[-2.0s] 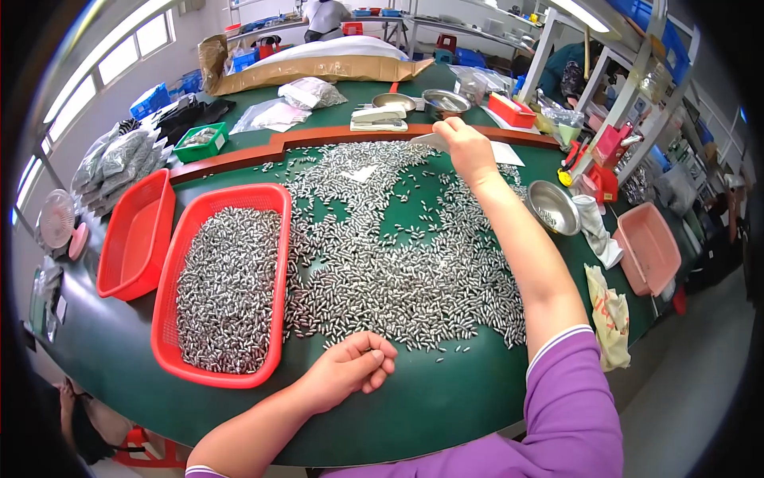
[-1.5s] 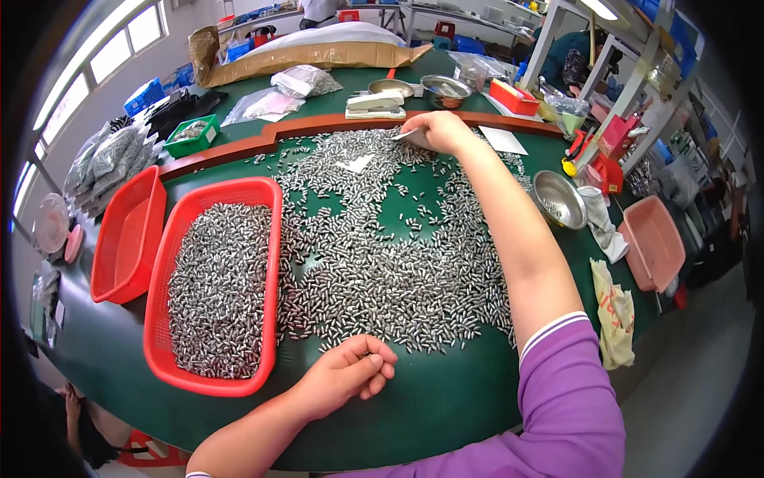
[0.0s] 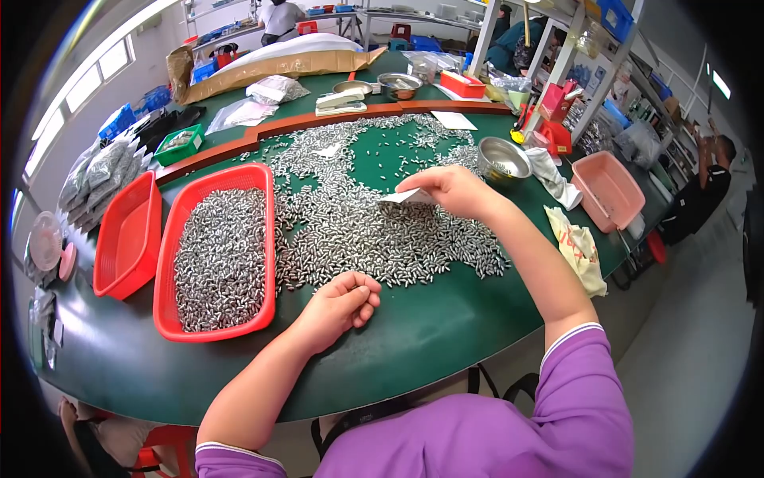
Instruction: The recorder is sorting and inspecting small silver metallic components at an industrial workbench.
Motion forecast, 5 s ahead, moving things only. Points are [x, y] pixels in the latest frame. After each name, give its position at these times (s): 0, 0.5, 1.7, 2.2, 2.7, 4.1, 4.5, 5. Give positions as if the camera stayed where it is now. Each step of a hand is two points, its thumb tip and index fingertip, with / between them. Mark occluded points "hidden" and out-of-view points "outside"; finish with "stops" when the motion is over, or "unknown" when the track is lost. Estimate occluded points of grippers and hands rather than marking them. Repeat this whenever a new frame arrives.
white paper card: [408, 196] [415, 180] [423, 182] stops
left hand: [367, 290]/[377, 289] [363, 288]/[371, 285] [372, 300]/[386, 304] [375, 305]/[388, 302] [383, 304]/[387, 305] [382, 304]/[387, 306] [375, 300]/[388, 306] [370, 308]/[384, 299]
right hand: [426, 193]/[401, 189] [426, 200]/[428, 194] [411, 273]/[413, 267] [416, 291]/[413, 286] [400, 305]/[399, 294] [408, 277]/[406, 268] [416, 285]/[415, 278] [414, 299]/[412, 294]

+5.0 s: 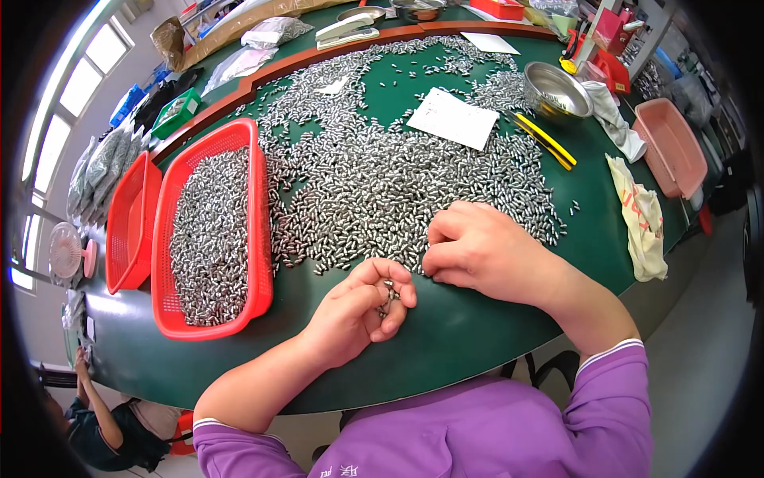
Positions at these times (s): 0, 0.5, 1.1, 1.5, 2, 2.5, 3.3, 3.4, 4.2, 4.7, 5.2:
handful of small silver components: [388, 300] [387, 293] [384, 293] [382, 293] [388, 309] [383, 312] [383, 295] [383, 295] [389, 309] [390, 320] [386, 320]
left hand: [383, 289]/[401, 277] [404, 288]/[412, 279] [394, 285]/[401, 285] [397, 288]/[403, 288] [389, 279]/[404, 285] [391, 279]/[399, 283] [403, 291]/[407, 289] [404, 292]/[407, 289] [392, 283]/[406, 288] stops
right hand: [441, 275]/[438, 269] [422, 291]/[418, 281] [418, 289]/[412, 278] [418, 291]/[412, 283] [428, 262]/[422, 254] [437, 264]/[434, 257] [415, 294]/[411, 283] [415, 295]/[410, 284] [429, 270]/[429, 264] [412, 291]/[411, 279] [415, 255]/[422, 249]

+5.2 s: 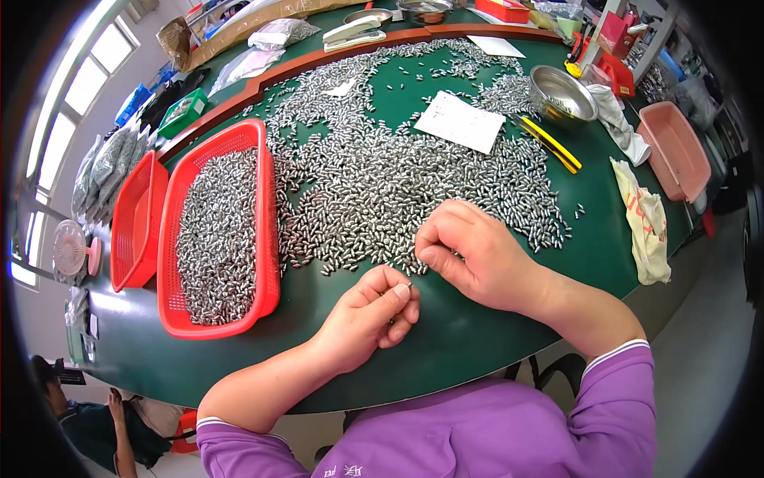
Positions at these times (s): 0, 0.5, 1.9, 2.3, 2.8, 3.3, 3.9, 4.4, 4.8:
yellow utility knife: [549, 143] [549, 143] [549, 143] [549, 143] [549, 137] [539, 134] [486, 310] [440, 339] [435, 341]
small silver oval component: hidden hidden hidden [406, 287] [273, 226] [338, 274] [394, 313] stops
left hand: [402, 285]/[408, 292] [396, 278]/[405, 291] [394, 281]/[406, 284] [399, 289]/[407, 288] [267, 224]/[276, 221] [216, 215]/[211, 218] [385, 318]/[382, 311] [381, 320]/[376, 319] [383, 321]/[374, 321]
right hand: [421, 257]/[428, 250] [421, 277]/[414, 263] [421, 282]/[411, 275] [431, 254]/[427, 246] [528, 131]/[529, 113] [547, 144]/[545, 131] [496, 314]/[490, 294] [440, 343]/[430, 315] [434, 343]/[419, 317]

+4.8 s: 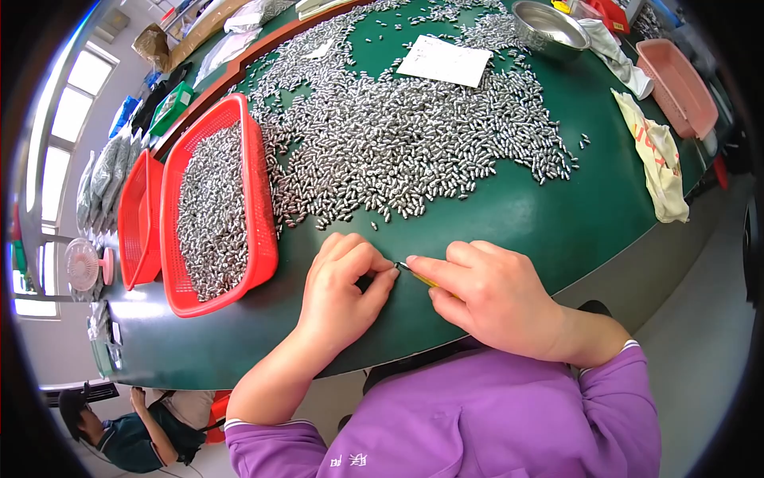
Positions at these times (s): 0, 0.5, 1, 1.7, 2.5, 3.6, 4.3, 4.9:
yellow utility knife: [437, 284] [434, 282] [482, 240] [603, 306] [610, 139] [615, 151] stops
small silver oval component: [396, 265] [396, 265] [358, 236] [352, 229] hidden hidden hidden hidden
left hand: [387, 272]/[377, 273] [387, 271]/[377, 273] [358, 242]/[349, 241] [349, 233]/[342, 233] [388, 236]/[379, 233] [400, 237]/[407, 234] [390, 224]/[404, 229] [396, 240]/[392, 235]
right hand: [441, 291]/[421, 263] [439, 289]/[419, 264] [469, 251]/[465, 216] [592, 296]/[573, 288] [604, 139]/[609, 113] [419, 223]/[416, 211] [416, 204]/[406, 195] [424, 169]/[426, 156]

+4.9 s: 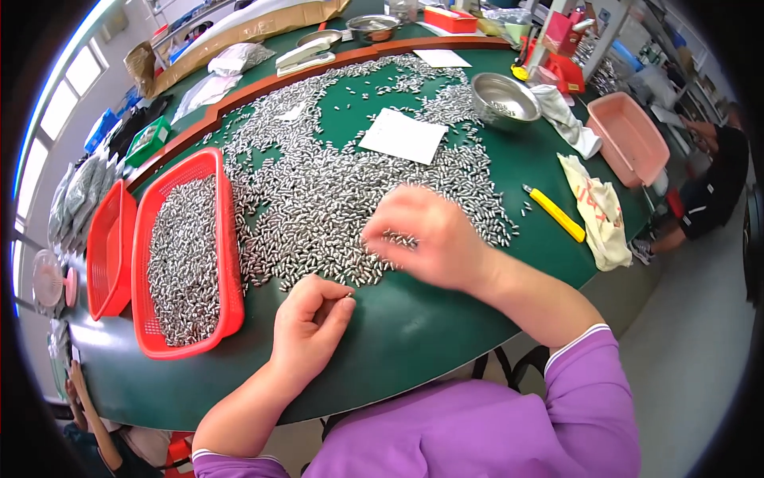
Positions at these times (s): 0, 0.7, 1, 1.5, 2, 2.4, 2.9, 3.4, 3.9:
yellow utility knife: [556, 214] [560, 200] [419, 320] [404, 331] [400, 330] [393, 325] [507, 225] [555, 218] [555, 218]
small silver oval component: [350, 295] [361, 310] [365, 311] [364, 311] [363, 313] [362, 313] [350, 299] [319, 273] [329, 277]
left hand: [350, 304]/[346, 299] [358, 321]/[352, 311] [355, 318]/[351, 313] [354, 319]/[346, 320] [353, 320]/[345, 321] [352, 321]/[345, 321] [345, 307]/[338, 306] [317, 275]/[314, 275] [328, 279]/[321, 279]
right hand: [375, 243]/[376, 232] [556, 216]/[551, 203] [426, 333]/[412, 298] [403, 339]/[386, 312] [403, 334]/[380, 311] [401, 334]/[379, 315] [506, 237]/[497, 208] [459, 260]/[445, 245] [456, 320]/[425, 315]

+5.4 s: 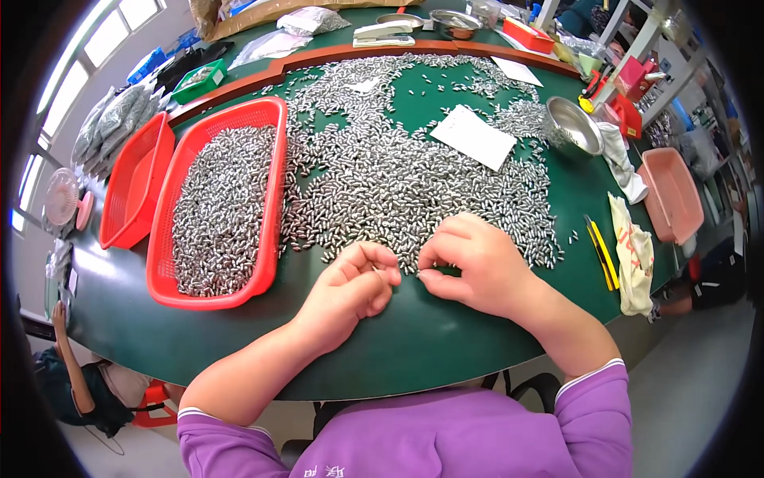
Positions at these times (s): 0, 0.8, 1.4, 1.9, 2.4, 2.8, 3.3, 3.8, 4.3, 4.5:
left hand: [384, 276]/[393, 259] [398, 282]/[398, 283] [394, 277]/[399, 279] [387, 270]/[396, 277] [385, 270]/[395, 275] [374, 267]/[384, 272] [394, 265]/[402, 270] [413, 260]/[420, 267] [415, 258]/[421, 264] [408, 265]/[413, 273]
right hand: [430, 277]/[434, 269] [417, 283]/[415, 273] [415, 280]/[408, 270] [422, 269]/[415, 261] [417, 273]/[411, 261] [413, 263]/[416, 250] [416, 282]/[404, 267] [434, 273]/[426, 258] [434, 269]/[425, 255] [427, 275]/[416, 262]

